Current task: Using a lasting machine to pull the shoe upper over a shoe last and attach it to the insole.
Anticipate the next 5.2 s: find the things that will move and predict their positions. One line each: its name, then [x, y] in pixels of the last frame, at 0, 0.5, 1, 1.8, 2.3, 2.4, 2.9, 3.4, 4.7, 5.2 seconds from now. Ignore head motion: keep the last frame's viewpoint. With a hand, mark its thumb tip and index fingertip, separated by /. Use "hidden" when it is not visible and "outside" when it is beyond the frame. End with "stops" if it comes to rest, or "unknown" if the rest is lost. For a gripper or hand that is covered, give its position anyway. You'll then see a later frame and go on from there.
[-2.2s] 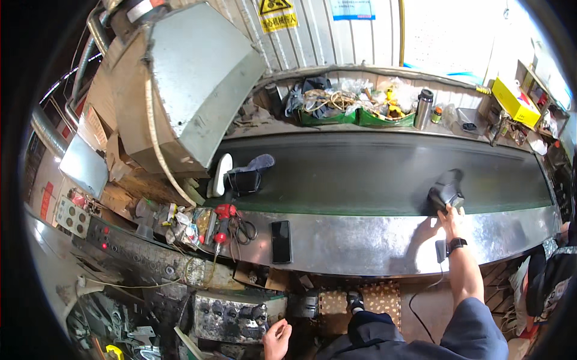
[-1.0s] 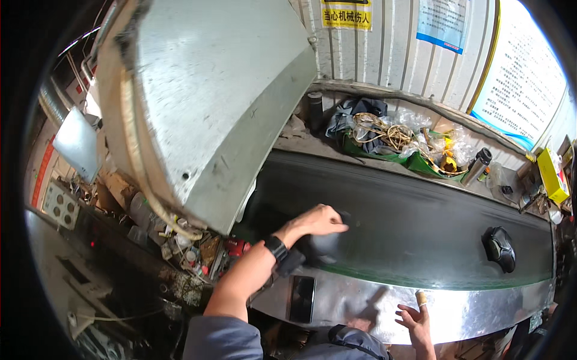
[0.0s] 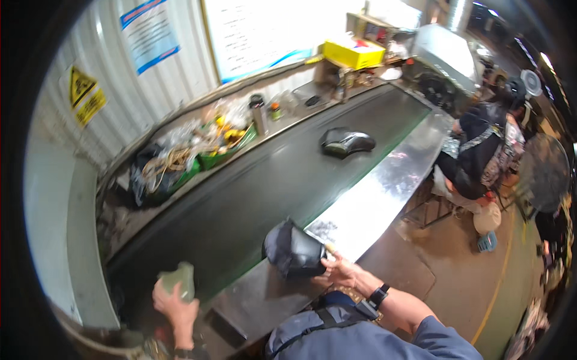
black leather shoe upper: [294, 249] [324, 254] [282, 284] [302, 296] outside outside hidden hidden hidden hidden
green shoe last with white insole: [179, 283] [278, 282] [307, 304] [332, 307] outside outside hidden hidden hidden hidden
left hand: [190, 302]/[179, 286] [324, 303]/[323, 302] [248, 264]/[250, 271] [269, 281]/[267, 287] outside outside unknown
right hand: [322, 262]/[325, 248] [359, 247]/[354, 238] [318, 318]/[310, 303] [340, 316]/[322, 293] outside/[266, 353] outside unknown

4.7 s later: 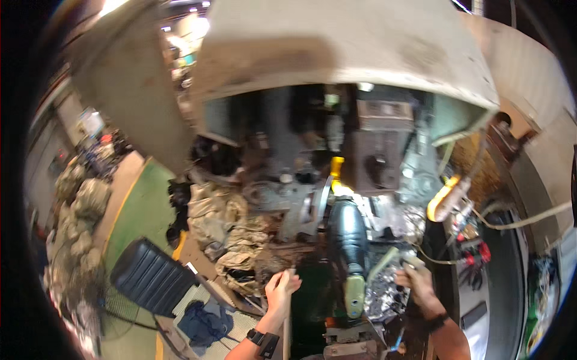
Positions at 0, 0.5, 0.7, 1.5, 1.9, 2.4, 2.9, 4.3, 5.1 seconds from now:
black leather shoe upper: [347, 241] [347, 241] [347, 241] hidden hidden hidden hidden hidden outside
left hand: [285, 272]/[290, 273] [276, 317]/[278, 319] [268, 309]/[269, 306] [420, 357]/[424, 347] outside outside outside [424, 296]/[418, 285] [439, 335]/[434, 332]
right hand: [406, 265]/[404, 261] [414, 280]/[417, 272] [422, 292]/[424, 283] outside outside outside outside outside outside/[471, 355]

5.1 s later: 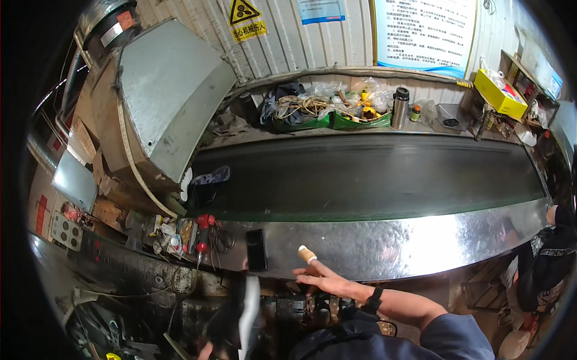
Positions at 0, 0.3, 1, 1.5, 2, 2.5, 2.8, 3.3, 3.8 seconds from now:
black leather shoe upper: [230, 328] [306, 298] [472, 170] [472, 170] [472, 170] [472, 170] [472, 170] hidden hidden
green shoe last with white insole: [249, 315] [306, 300] [474, 168] [474, 168] [474, 168] [474, 168] [474, 168] hidden hidden
black leather shoe upper: [207, 184] [207, 184] [207, 184] [207, 184] [207, 184] [335, 239] [362, 233] [377, 237] [340, 273]
green shoe last with white insole: [186, 184] [186, 184] [186, 184] hidden hidden hidden [208, 181] [286, 210] [329, 261]
left hand: [211, 345]/[216, 340] [268, 306]/[283, 301] [270, 299]/[271, 298] [229, 210]/[223, 197] [235, 173]/[235, 178] [202, 192]/[195, 186] [209, 206]/[197, 193] [318, 268]/[325, 261] [315, 231]/[323, 236]
right hand: [300, 275]/[299, 262] [343, 266]/[340, 251] [332, 275]/[328, 259] [363, 255]/[366, 240] [298, 217]/[318, 215] [346, 234]/[364, 237] [376, 253]/[395, 248] [397, 259]/[408, 248] [362, 298]/[365, 288]

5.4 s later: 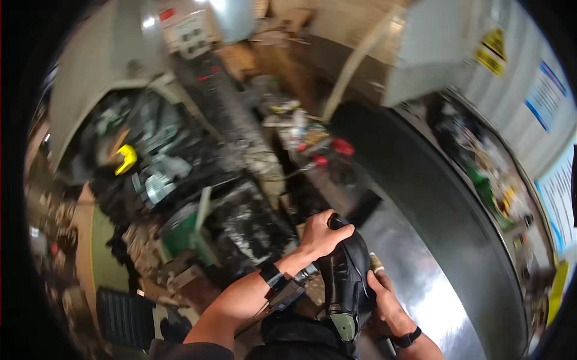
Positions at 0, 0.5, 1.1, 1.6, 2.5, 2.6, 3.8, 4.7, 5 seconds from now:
black leather shoe upper: [345, 274] [192, 249] [168, 215] [171, 207] [167, 205] [167, 205] [167, 205] [158, 207] [162, 213]
green shoe last with white insole: [343, 325] [150, 295] [134, 238] [151, 227] [149, 233] [149, 233] [149, 233] [152, 227] [154, 233]
left hand: [348, 228]/[338, 222] [140, 217]/[153, 210] [148, 224]/[160, 219] [158, 217]/[168, 215] [149, 254]/[156, 253] [154, 265]/[160, 265] [159, 235]/[150, 226] [173, 230]/[148, 219] [134, 214]/[146, 206]
right hand: [367, 272]/[369, 262] [201, 242]/[200, 236] [175, 213]/[174, 210] [183, 204]/[184, 205] [219, 193]/[222, 196] [229, 194]/[231, 197] [217, 223]/[221, 210] stops

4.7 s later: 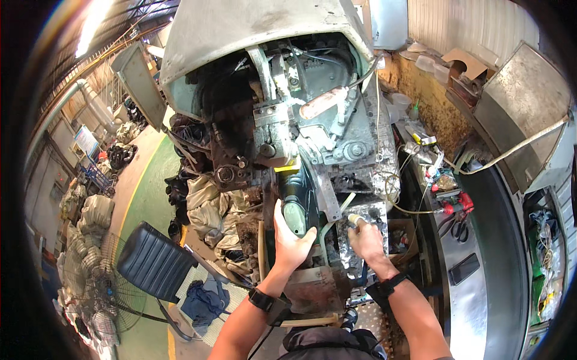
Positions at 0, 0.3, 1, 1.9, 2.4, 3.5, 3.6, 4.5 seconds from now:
black leather shoe upper: [296, 193] [300, 203] [300, 203] [300, 203] [297, 196] [466, 347] outside hidden
green shoe last with white insole: [295, 219] [293, 226] [293, 226] [293, 226] [295, 221] [471, 358] outside hidden
left hand: [308, 227]/[279, 201] [267, 191]/[285, 188] [275, 200]/[295, 196] [278, 220]/[278, 218] [276, 219]/[273, 207] [407, 311]/[407, 305] [403, 312]/[403, 305] [484, 287]/[487, 285]
right hand: [350, 231]/[352, 220] [350, 230]/[351, 220] [355, 229]/[355, 220] [291, 242]/[325, 202] [293, 237]/[317, 196] outside/[476, 359] outside [466, 304]/[457, 307]

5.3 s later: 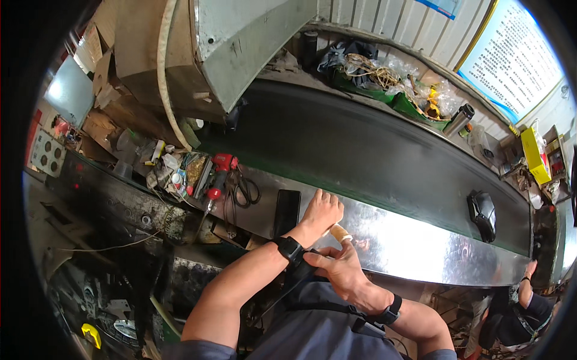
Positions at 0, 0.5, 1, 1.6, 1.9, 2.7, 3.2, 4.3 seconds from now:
black leather shoe upper: [235, 114] [235, 114] [235, 114] [235, 114] [235, 114] [235, 114] [235, 114] [253, 105]
left hand: [331, 208]/[332, 204] [323, 184]/[323, 180] [331, 178]/[331, 174] [335, 173]/[333, 169] [345, 172]/[341, 165] [386, 209]/[386, 204] [404, 228]/[406, 223] [250, 128]/[246, 114]
right hand: [310, 254]/[331, 229] [308, 279]/[327, 235] [309, 297]/[324, 248] [304, 288]/[324, 244] [307, 262]/[297, 255] [312, 292]/[303, 275] [308, 283]/[298, 278] [360, 210]/[366, 198]

